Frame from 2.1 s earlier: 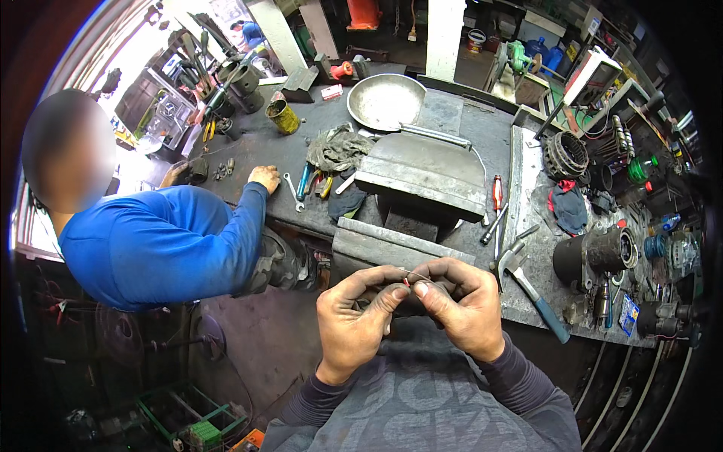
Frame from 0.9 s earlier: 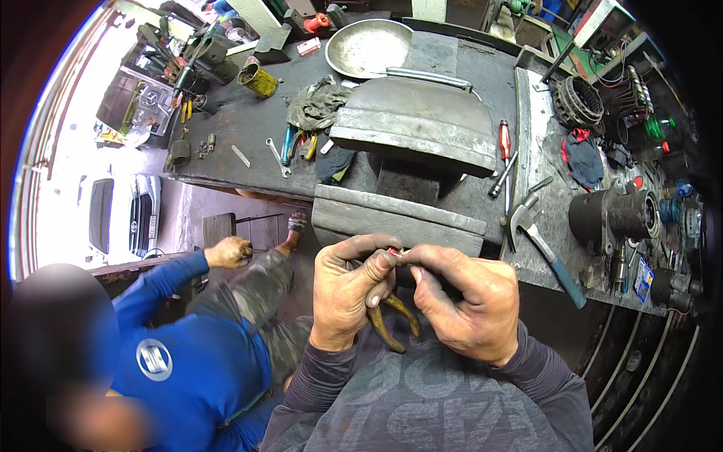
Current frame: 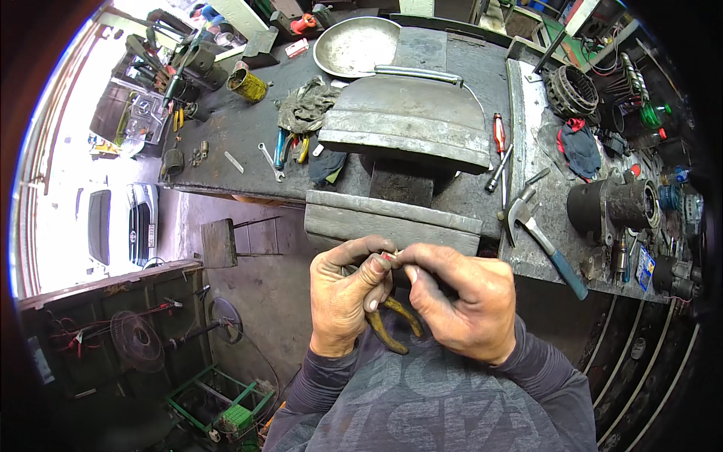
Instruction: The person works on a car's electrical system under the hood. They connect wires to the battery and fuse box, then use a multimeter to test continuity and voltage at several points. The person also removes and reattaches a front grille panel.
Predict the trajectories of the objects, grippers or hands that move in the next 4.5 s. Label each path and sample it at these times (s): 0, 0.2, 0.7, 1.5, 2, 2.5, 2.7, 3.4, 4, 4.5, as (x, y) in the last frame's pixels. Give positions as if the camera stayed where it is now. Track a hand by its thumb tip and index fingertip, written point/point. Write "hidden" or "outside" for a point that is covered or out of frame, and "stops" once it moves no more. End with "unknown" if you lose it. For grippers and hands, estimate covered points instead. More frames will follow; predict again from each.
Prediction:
left hand: (381, 257)/(391, 245) (381, 259)/(390, 246) (380, 258)/(390, 244) (380, 257)/(389, 244) (363, 257)/(381, 239) stops

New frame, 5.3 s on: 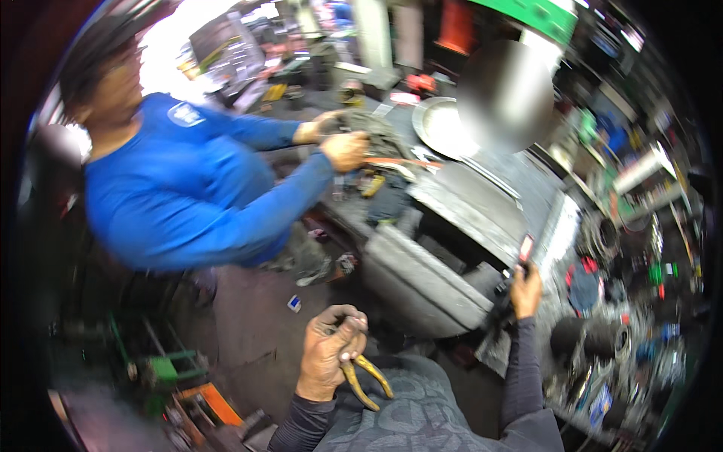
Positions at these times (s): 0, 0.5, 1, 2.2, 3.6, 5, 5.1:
yellow-handled pliers: (360, 372) (236, 384) (190, 312) (180, 132) (208, 95) (257, 52) (262, 48)
left hand: (349, 318)/(357, 313) (213, 346)/(219, 346) (177, 281)/(181, 280) (170, 130)/(172, 132) (196, 111)/(197, 112) (255, 50)/(256, 51) (261, 46)/(262, 47)
right hand: (520, 268)/(526, 262) (285, 365)/(286, 346) (189, 323)/(190, 309) (176, 135)/(182, 133) (205, 95)/(209, 96) (256, 52)/(257, 52) (261, 48)/(263, 48)

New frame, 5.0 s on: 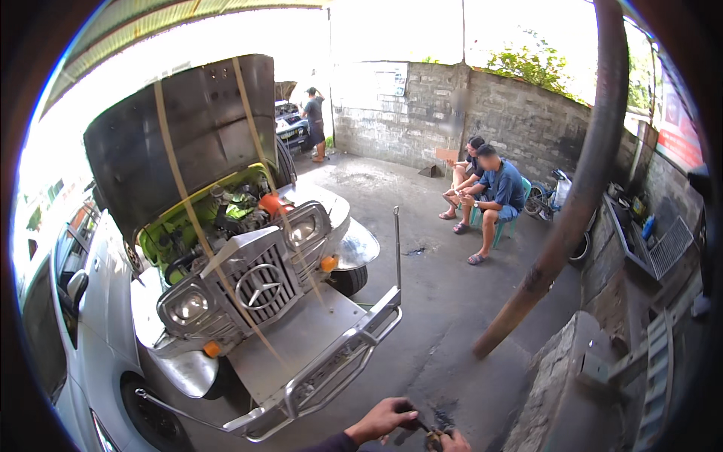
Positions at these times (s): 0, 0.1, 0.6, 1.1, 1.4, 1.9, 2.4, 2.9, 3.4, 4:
yellow-handled pliers: (433, 436) (460, 402) (481, 244) (453, 199) (431, 191) (386, 169) (379, 146) (363, 134) (359, 127) (337, 121)
left hand: (418, 413)/(417, 416) (447, 378)/(446, 382) (466, 233)/(466, 238) (442, 191)/(443, 193) (422, 186)/(421, 189) (375, 161)/(377, 162) (378, 146)/(379, 148) (363, 132)/(365, 133) (360, 124)/(362, 126) (337, 120)/(337, 121)
right hand: (434, 448)/(438, 440) (459, 412)/(463, 408) (481, 246)/(483, 245) (451, 201)/(454, 200) (430, 192)/(431, 191) (389, 169)/(389, 170) (379, 143)/(379, 143) (365, 131)/(364, 130) (361, 121)/(361, 121) (337, 117)/(337, 117)

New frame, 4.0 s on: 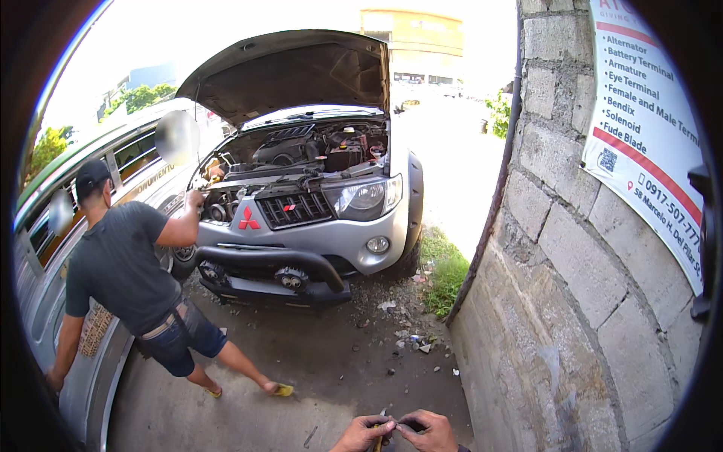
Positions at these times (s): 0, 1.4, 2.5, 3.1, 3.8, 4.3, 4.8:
left hand: (397, 424)/(401, 422) (350, 173)/(340, 170) (348, 178)/(340, 180) (352, 178)/(344, 178) (352, 179)/(344, 178) (353, 178)/(344, 176) (356, 176)/(345, 171)
right hand: (400, 425)/(403, 419) (395, 140)/(394, 140) (381, 135)/(380, 134) (378, 146)/(376, 147) stops

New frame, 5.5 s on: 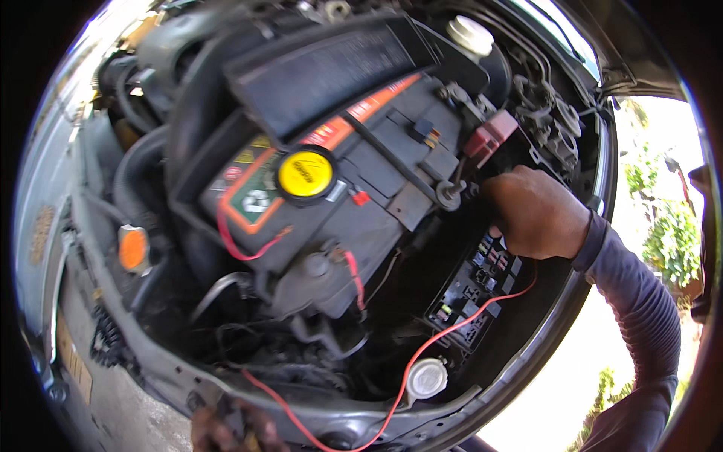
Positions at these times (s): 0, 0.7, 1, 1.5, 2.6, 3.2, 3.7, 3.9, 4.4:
yellow-handled pliers: (243, 429) (147, 447) (81, 338) (85, 232) (188, 250) (175, 233) (199, 237) (184, 242) (188, 235)
test light with black coiled cord: hidden (103, 344) (103, 344) (95, 326) (618, 233) (528, 221) (555, 212) (551, 190) (571, 136)
left hand: outside/(216, 434) (137, 443)/(104, 375) (88, 328)/(76, 315) (99, 251)/(81, 220) (279, 253)/(220, 165) (233, 223)/(187, 226) (255, 215)/(211, 225) (235, 214)/(198, 229) (236, 205)/(211, 222)
right hand: (501, 230)/(494, 212) (351, 381)/(315, 363) (186, 394)/(174, 370) (120, 348)/(118, 338) (615, 200)/(571, 212) (566, 200)/(494, 186) (604, 178)/(551, 163) (587, 165)/(530, 157) (604, 148)/(552, 151)

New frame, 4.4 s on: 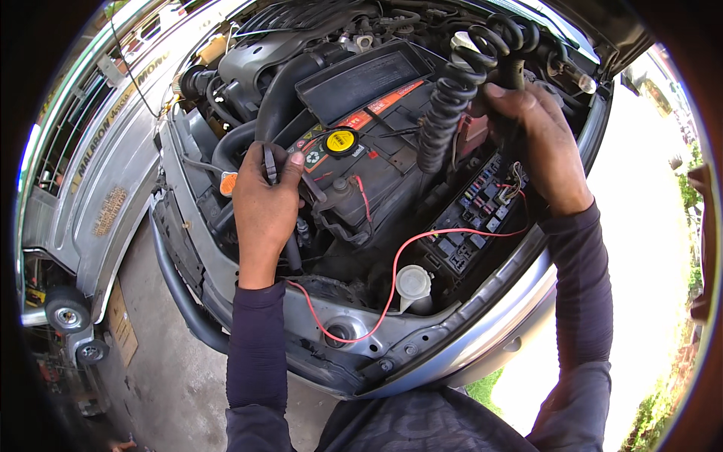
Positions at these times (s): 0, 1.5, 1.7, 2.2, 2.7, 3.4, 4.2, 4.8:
yellow-handled pliers: (271, 168) (265, 221) (264, 220) (266, 221) (264, 224) (254, 223) stops
test light with black coiled cord: (461, 85) (519, 150) (516, 147) (506, 138) (523, 143) (528, 142) (532, 144) (536, 143)
left hand: (300, 154)/(285, 164) (254, 162)/(253, 163) (256, 162)/(257, 165) (258, 161)/(258, 163) (253, 165)/(254, 167) (245, 168)/(240, 168) stops
right hand: (484, 83)/(467, 101) (511, 151)/(504, 133) (507, 154)/(501, 138) (510, 139)/(509, 130) (513, 146)/(510, 129) (511, 149)/(508, 133) (514, 146)/(513, 130) (508, 149)/(507, 127)

